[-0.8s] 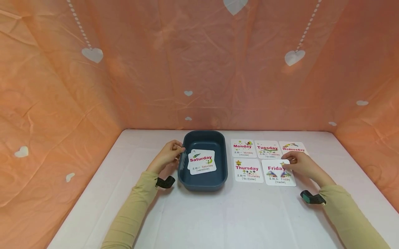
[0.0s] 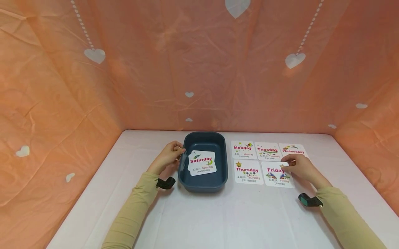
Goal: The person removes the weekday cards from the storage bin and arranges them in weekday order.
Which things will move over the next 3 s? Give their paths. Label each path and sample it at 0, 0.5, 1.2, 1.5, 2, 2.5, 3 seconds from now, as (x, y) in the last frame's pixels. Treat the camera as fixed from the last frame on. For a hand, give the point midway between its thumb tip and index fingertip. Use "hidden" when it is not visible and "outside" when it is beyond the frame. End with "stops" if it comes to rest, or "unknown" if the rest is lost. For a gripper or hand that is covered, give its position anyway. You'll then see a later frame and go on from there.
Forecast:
right hand: (279, 167) (279, 166) (279, 167) (280, 165) (277, 152) (253, 141) (229, 137)

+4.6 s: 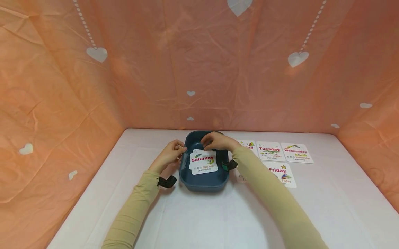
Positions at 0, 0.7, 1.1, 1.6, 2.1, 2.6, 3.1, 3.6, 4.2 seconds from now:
right hand: (200, 147) (199, 149) (200, 152) (201, 154) (203, 155) (203, 155) (202, 151) (203, 148) (204, 146)

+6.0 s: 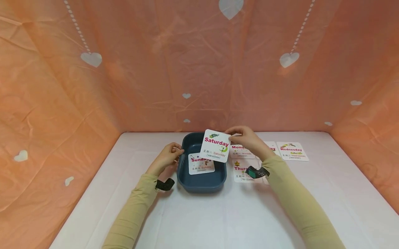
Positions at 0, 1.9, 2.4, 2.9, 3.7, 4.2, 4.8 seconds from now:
Saturday flashcard: (216, 146) (300, 165) (304, 170) (308, 174) (305, 174) stops
right hand: (225, 137) (300, 155) unknown

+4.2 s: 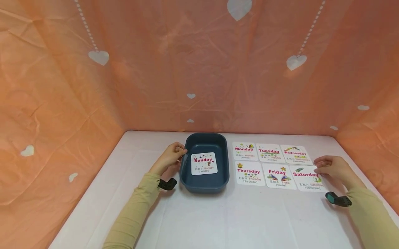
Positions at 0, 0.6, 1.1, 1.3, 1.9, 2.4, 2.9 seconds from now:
right hand: (312, 168) (311, 170) (312, 170) (312, 170) (307, 155) (278, 139) (247, 135)

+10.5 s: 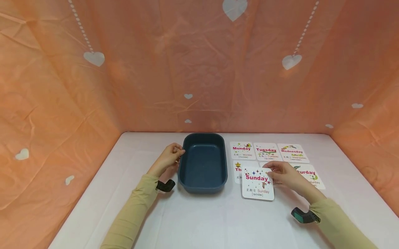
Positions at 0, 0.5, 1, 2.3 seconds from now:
Sunday flashcard: (257, 183) (254, 194) (254, 198) (254, 200)
right hand: (262, 172) (258, 182) (257, 185) (257, 190)

